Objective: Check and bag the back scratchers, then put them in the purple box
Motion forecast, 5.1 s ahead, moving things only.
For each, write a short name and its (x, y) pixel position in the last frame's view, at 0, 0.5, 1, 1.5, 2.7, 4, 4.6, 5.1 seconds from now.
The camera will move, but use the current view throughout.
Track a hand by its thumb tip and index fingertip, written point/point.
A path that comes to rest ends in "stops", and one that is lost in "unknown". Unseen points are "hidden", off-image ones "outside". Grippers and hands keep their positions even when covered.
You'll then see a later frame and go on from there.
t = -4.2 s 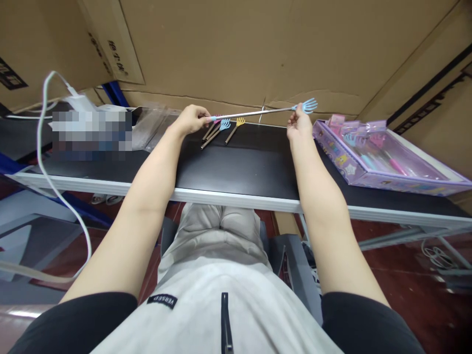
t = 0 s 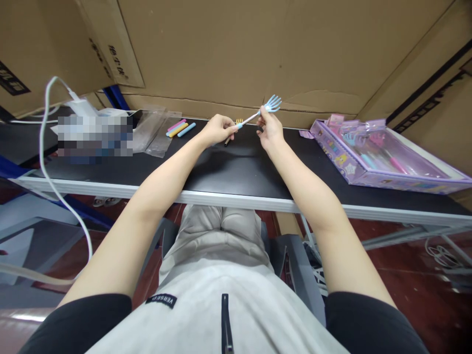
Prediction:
light blue telescopic back scratcher: (253, 117) (269, 130) (265, 139) (256, 140) (250, 137) stops
clear plastic bag: (164, 135) (164, 135) (164, 135) (164, 135) (164, 135) (162, 131) (163, 125) (176, 106)
left hand: (244, 128)/(238, 132) (254, 156)/(263, 136) (257, 168)/(264, 154) (255, 166)/(257, 155) (250, 155)/(253, 146) (172, 140)/(165, 128) (173, 137)/(168, 124) unknown
right hand: (263, 97)/(254, 114) (278, 106)/(277, 116) (265, 120)/(268, 123) (250, 134)/(252, 135) (254, 140)/(254, 138) stops

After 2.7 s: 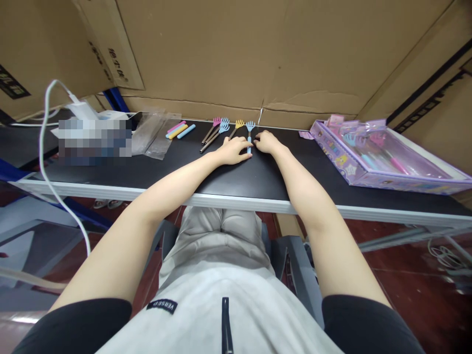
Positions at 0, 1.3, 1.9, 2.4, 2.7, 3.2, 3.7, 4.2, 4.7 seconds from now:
clear plastic bag: (164, 137) (161, 133) (162, 126) (175, 108) (184, 95) (201, 102) (202, 106) (211, 119) (205, 124)
left hand: (249, 156)/(253, 147) (172, 141)/(164, 130) (172, 139)/(168, 126) unknown
right hand: (254, 141)/(253, 139) (255, 142)/(254, 139) (255, 143)/(253, 139) (255, 143)/(254, 139) (248, 129)/(246, 128) (228, 137)/(233, 133) (230, 141)/(232, 134) (229, 135)/(238, 135) (233, 136)/(243, 139)

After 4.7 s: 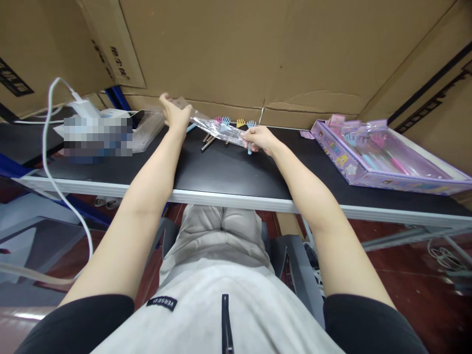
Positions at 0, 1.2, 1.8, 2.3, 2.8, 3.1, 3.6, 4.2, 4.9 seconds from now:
light blue telescopic back scratcher: (250, 139) (250, 139) (250, 139) (250, 137) (258, 133) (259, 133) (256, 133) (248, 136) (229, 136)
clear plastic bag: (206, 123) (217, 131) (220, 133) (209, 132) (208, 133) (207, 132) (207, 132) (210, 133) (214, 136)
right hand: (234, 135)/(244, 139) (231, 129)/(250, 136) (230, 134)/(245, 140) (247, 143)/(250, 141) (263, 138)/(266, 135) (270, 134)/(280, 132) (268, 137)/(278, 133) (260, 138)/(268, 136) (245, 143)/(246, 136)

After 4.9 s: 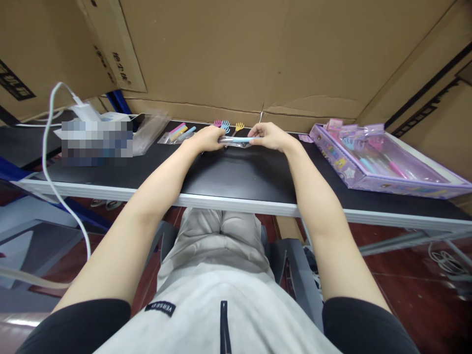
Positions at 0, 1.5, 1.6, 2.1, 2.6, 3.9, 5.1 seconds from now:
light blue telescopic back scratcher: (228, 140) (216, 146) (216, 146) (216, 146) (216, 146) (248, 145) (230, 144)
clear plastic bag: (214, 140) (212, 145) (212, 145) (212, 145) (212, 145) (250, 147) (230, 145)
left hand: (222, 145)/(221, 143) (162, 124)/(134, 106) (148, 131)/(115, 113) (132, 140)/(108, 130) unknown
right hand: (245, 146)/(245, 140) (247, 156)/(249, 153) (249, 152)/(250, 151) (257, 147)/(255, 147) (257, 144)/(255, 145) (247, 147)/(251, 151) unknown

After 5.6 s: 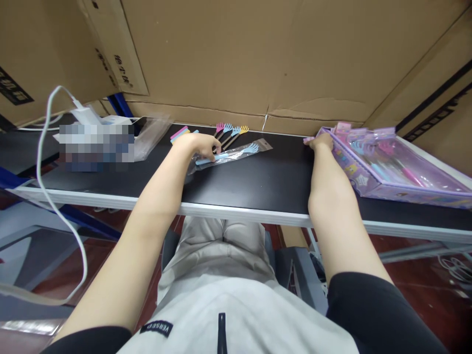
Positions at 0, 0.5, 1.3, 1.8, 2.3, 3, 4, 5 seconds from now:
light blue telescopic back scratcher: (227, 155) (224, 155) (217, 154) (206, 155) (200, 156) (196, 157) (198, 157) (200, 156)
clear plastic bag: (229, 155) (227, 154) (221, 154) (208, 155) (204, 157) (200, 157) (202, 156) (204, 155)
small pink label card: (308, 141) (286, 129) (267, 144) (268, 142) (263, 138) (258, 140) (256, 144) (256, 146)
left hand: (214, 164)/(218, 158) (207, 162)/(207, 158) (204, 160)/(204, 155) (257, 149)/(257, 138) (251, 147)/(253, 143) (249, 137)/(249, 138) (252, 136)/(250, 138) (254, 134)/(253, 137)
right hand: (305, 145)/(319, 140) (285, 131)/(288, 132) (265, 145)/(266, 147) (263, 147)/(268, 143) (256, 142)/(260, 139) (250, 137)/(252, 141) (249, 146)/(252, 142) (250, 140)/(259, 141)

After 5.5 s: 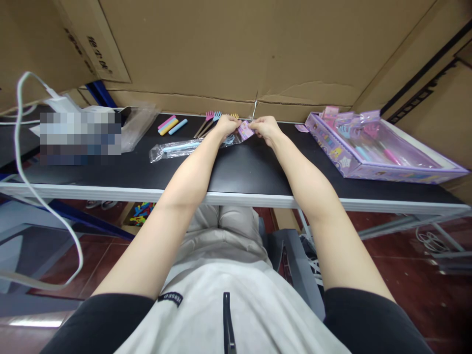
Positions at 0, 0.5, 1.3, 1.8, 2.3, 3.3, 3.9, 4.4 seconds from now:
light blue telescopic back scratcher: (192, 146) (193, 146) (193, 146) (193, 145) (194, 146) (202, 145) (210, 144) (212, 135)
clear plastic bag: (195, 145) (195, 145) (196, 145) (196, 145) (197, 145) (204, 145) (212, 143) (215, 133)
small pink label card: (245, 131) (244, 132) (242, 132) (241, 131) (241, 130) (244, 131) (247, 128) (247, 109)
left hand: (241, 124)/(242, 125) (240, 124)/(242, 125) (242, 125)/(241, 125) (240, 125)/(240, 124) (241, 125)/(241, 124) (236, 130)/(233, 123) (224, 144)/(222, 138) (222, 132)/(220, 128)
right hand: (245, 127)/(251, 125) (246, 129)/(249, 128) (248, 129)/(246, 128) (242, 124)/(244, 125) (246, 125)/(247, 129) (248, 128)/(249, 128) (250, 124)/(251, 125) (250, 108)/(252, 113)

